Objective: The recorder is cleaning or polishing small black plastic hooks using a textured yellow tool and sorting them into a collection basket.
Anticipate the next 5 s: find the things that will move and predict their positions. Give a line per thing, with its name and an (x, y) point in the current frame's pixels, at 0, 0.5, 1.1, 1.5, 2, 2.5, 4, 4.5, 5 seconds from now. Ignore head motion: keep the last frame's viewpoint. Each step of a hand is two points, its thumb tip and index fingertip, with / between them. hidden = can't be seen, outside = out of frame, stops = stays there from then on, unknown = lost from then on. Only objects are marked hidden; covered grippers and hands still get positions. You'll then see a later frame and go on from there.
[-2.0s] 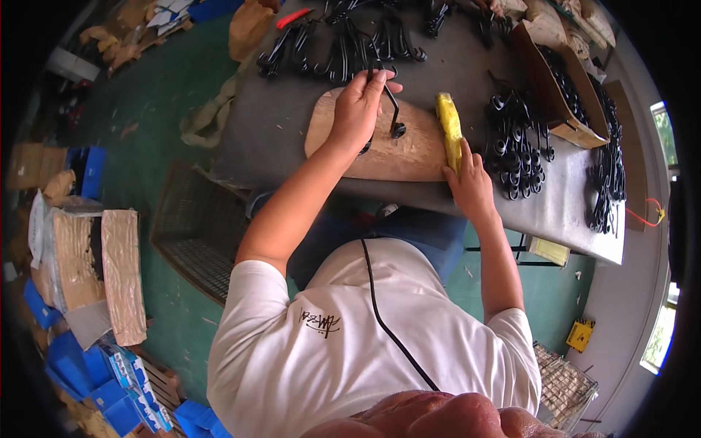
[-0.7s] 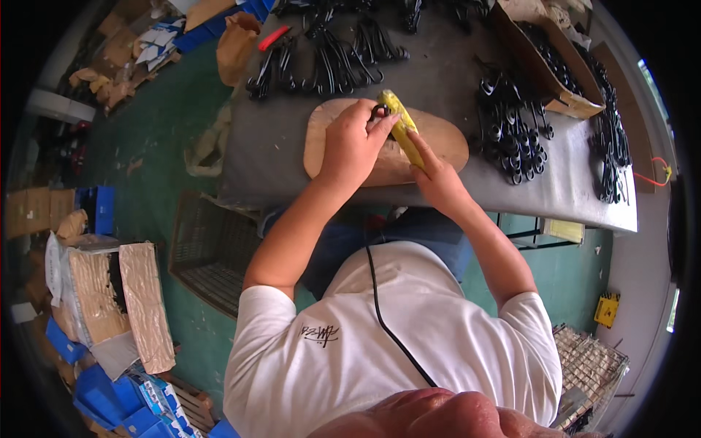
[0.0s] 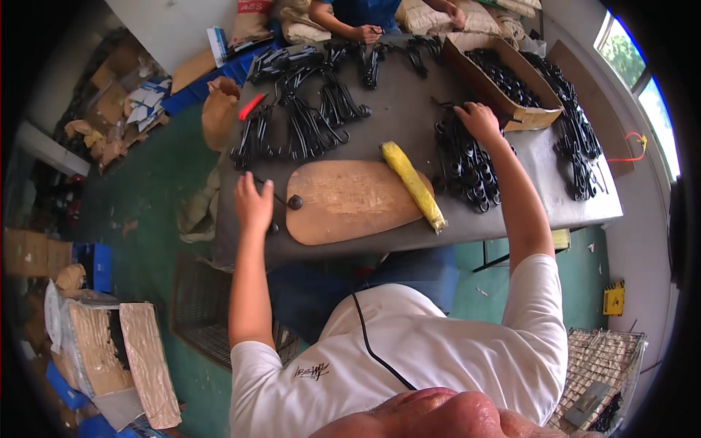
yellow wrapped stick tool: (414, 186) (414, 186) (416, 176) (436, 185) (382, 184) (411, 164) (394, 192) (392, 183) (411, 182)
black two-pronged hook: (274, 199) (267, 201) (251, 204) stops
black two-pronged hook: (451, 107) (466, 72) (341, 170) (344, 167) (341, 169) (360, 175) (265, 198) stops
black two-pronged hook: hidden hidden hidden hidden hidden hidden (449, 107) (337, 181) (346, 180)
left hand: (269, 183)/(247, 172) (281, 188)/(267, 170) (325, 140)/(339, 142) (344, 138)/(344, 144) (340, 146)/(334, 145) (370, 173)/(356, 173) (325, 187)/(309, 152) (339, 173)/(341, 153) (350, 157)/(353, 152)
right hand: (455, 111)/(464, 106) (478, 91)/(471, 86) (423, 199)/(433, 167) (439, 197)/(430, 186) (394, 218)/(390, 182) (411, 219)/(414, 178) (479, 98)/(465, 77) (399, 210)/(406, 175) (415, 212)/(424, 173)

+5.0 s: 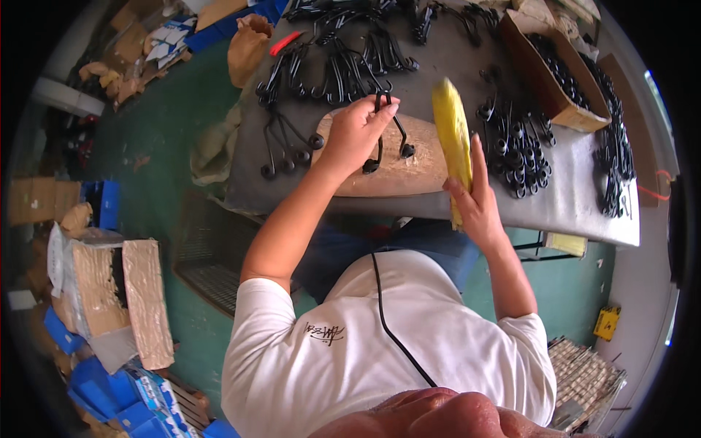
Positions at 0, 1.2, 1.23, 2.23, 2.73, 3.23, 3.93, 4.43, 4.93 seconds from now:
yellow wrapped stick tool: (455, 148) (445, 143) (442, 143) (438, 158) (438, 158) (432, 148) (419, 144) (471, 133) (446, 143)
black two-pronged hook: (387, 131) (372, 137) (355, 126) (309, 139) stops
black two-pronged hook: hidden hidden hidden (523, 103) (468, 80) (385, 125) (388, 129) (404, 141) (324, 128)
left hand: (394, 109)/(396, 103) (363, 113)/(355, 106) (341, 103)/(338, 94) (319, 139)/(319, 130) (417, 122)/(413, 74) (390, 106)/(395, 102) (390, 102)/(380, 108) (413, 139)/(401, 134) (294, 98)/(298, 94)
right hand: (452, 180)/(468, 142) (449, 175)/(452, 139) (451, 171)/(455, 136) (534, 111)/(532, 102) (481, 86)/(479, 73) (444, 179)/(455, 148) (432, 179)/(434, 140) (457, 190)/(471, 149) (454, 167)/(455, 140)

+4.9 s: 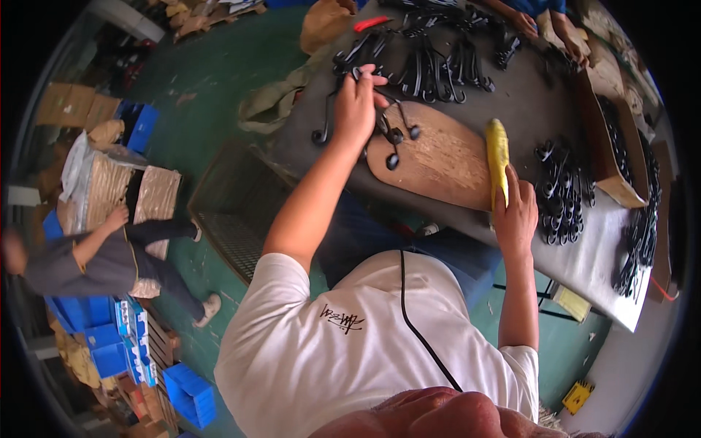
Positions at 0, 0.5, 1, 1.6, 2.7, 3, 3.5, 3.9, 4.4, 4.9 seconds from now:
yellow wrapped stick tool: (498, 166) (508, 176) (508, 176) (508, 176) (508, 176) (508, 176) (508, 169) (509, 208) (469, 167) (491, 162)
black two-pronged hook: (330, 112) (338, 115) (328, 128) (267, 229) hidden hidden hidden hidden hidden hidden
black two-pronged hook: (354, 115) (352, 116) (339, 122) (271, 227) hidden hidden hidden hidden hidden hidden
black two-pronged hook: (378, 126) (378, 126) (337, 125) (268, 228) hidden hidden hidden hidden hidden hidden
black two-pronged hook: (389, 114) (372, 114) (352, 118) (276, 226) hidden hidden hidden hidden hidden hidden
black two-pronged hook: hidden hidden hidden hidden (577, 167) (544, 121) (457, 137) (455, 133) (451, 134) (477, 147)
left hand: (370, 75)/(373, 73) (346, 96)/(346, 106) (346, 116)/(352, 120) (251, 223)/(257, 219) (248, 149)/(244, 141) (440, 118)/(439, 99) (453, 103)/(465, 107) (454, 109)/(453, 108) (451, 114)/(452, 107) (477, 151)/(467, 140)
right hand: (499, 191)/(507, 166) (389, 140)/(400, 107) (366, 153)/(364, 119) (364, 171)/(346, 152) (576, 177)/(587, 162) (531, 166)/(554, 139) (497, 196)/(523, 175) (504, 223)/(517, 201) (470, 195)/(481, 163) (478, 207)/(498, 168)

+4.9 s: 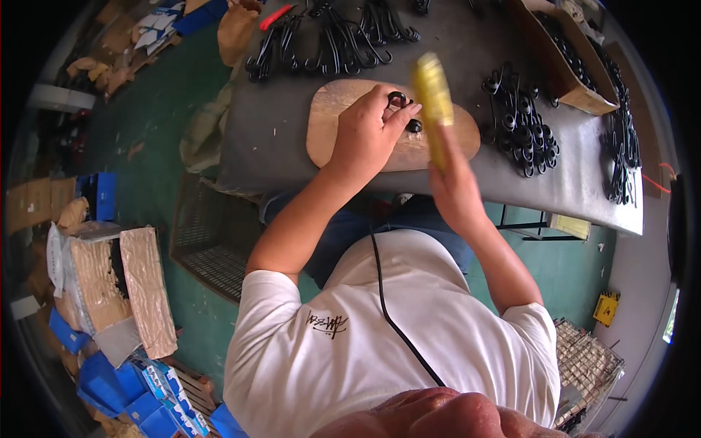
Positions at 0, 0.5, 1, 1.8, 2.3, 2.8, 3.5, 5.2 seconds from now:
yellow wrapped stick tool: (436, 115) (442, 136) (442, 136) (437, 130) (452, 106) (484, 110) (422, 131) (477, 95)
black two-pronged hook: (403, 111) (302, 107) (299, 106) (269, 121) stops
black two-pronged hook: hidden hidden (504, 76) (380, 109) (386, 107) (402, 115) (317, 103) (290, 116)
left hand: (414, 110)/(399, 103) (264, 70)/(271, 62) (323, 109)/(309, 92) (383, 69)/(397, 71) (385, 81)/(377, 82) (409, 111)/(399, 106) (269, 69)/(274, 62) (388, 83)/(382, 81)
right hand: (436, 166)/(443, 119) (465, 129)/(470, 103) (507, 70)/(513, 71) (447, 164)/(462, 131) (449, 155)/(475, 111) (469, 167)/(485, 123) (450, 145)/(452, 117) (459, 148)/(487, 107)

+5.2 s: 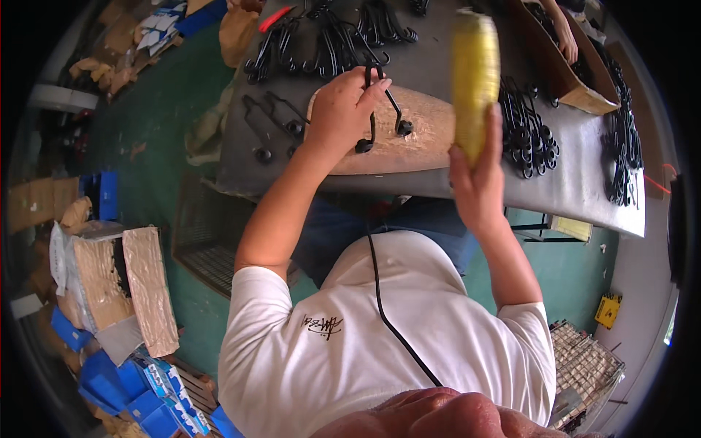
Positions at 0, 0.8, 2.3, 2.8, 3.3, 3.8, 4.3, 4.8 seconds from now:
yellow wrapped stick tool: (475, 96) (439, 134) (496, 120) (450, 113) (445, 124) stops
black two-pronged hook: (264, 124) (264, 124) (264, 124) (264, 124) (273, 117) (256, 141) (243, 230) hidden
black two-pronged hook: (289, 118) (289, 118) (289, 118) (289, 118) (289, 118) (260, 134) (239, 233) hidden
black two-pronged hook: (381, 107) (388, 109) (407, 129) (335, 112) (302, 105) (272, 122) (248, 226) hidden
left hand: (386, 85)/(380, 82) (394, 90)/(371, 94) (429, 127)/(395, 122) (300, 69)/(316, 71) (271, 102)/(274, 110) (272, 119)/(274, 113) (216, 229)/(220, 217) (236, 236)/(246, 235)
right hand: (457, 150)/(486, 108) (439, 164)/(441, 129) (472, 175)/(503, 137) (456, 148)/(457, 119) (333, 119)/(332, 83) (298, 144)/(288, 117) (248, 208)/(222, 186) (443, 155)/(434, 131)

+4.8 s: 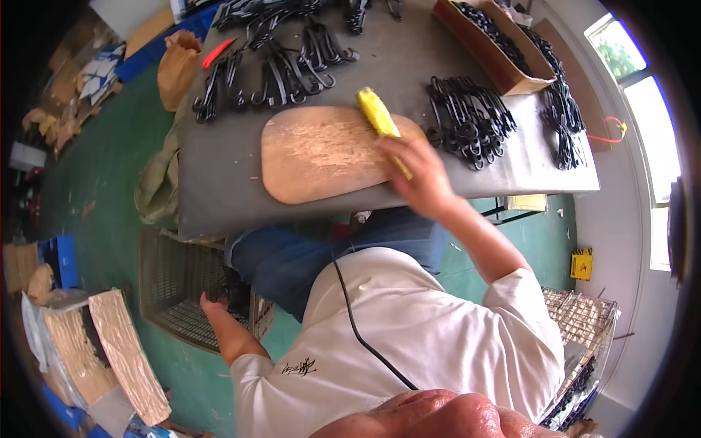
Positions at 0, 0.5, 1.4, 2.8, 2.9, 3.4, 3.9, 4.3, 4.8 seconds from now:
yellow wrapped stick tool: (386, 131) (386, 131) (395, 148) (390, 129) (387, 128) (405, 134) (405, 134) (405, 134) (412, 149)
black two-pronged hook: hidden (442, 95) (335, 130) (346, 132) (329, 133) hidden hidden hidden hidden
black two-pronged hook: hidden hidden hidden hidden hidden (456, 103) (434, 63) (325, 156) (332, 127)
left hand: (201, 290)/(210, 287) (201, 169)/(190, 158) (334, 88)/(341, 87) (324, 117)/(317, 112) (295, 116)/(293, 109) (137, 288)/(138, 278) (186, 225)/(176, 216) (312, 114)/(322, 110) (331, 93)/(331, 94)
right hand: (392, 167)/(381, 146) (448, 113)/(453, 110) (400, 160)/(393, 145) (397, 158)/(395, 125) (394, 158)/(392, 127) (454, 103)/(464, 97) (441, 92)/(443, 83) (374, 170)/(380, 141) (413, 166)/(406, 151)

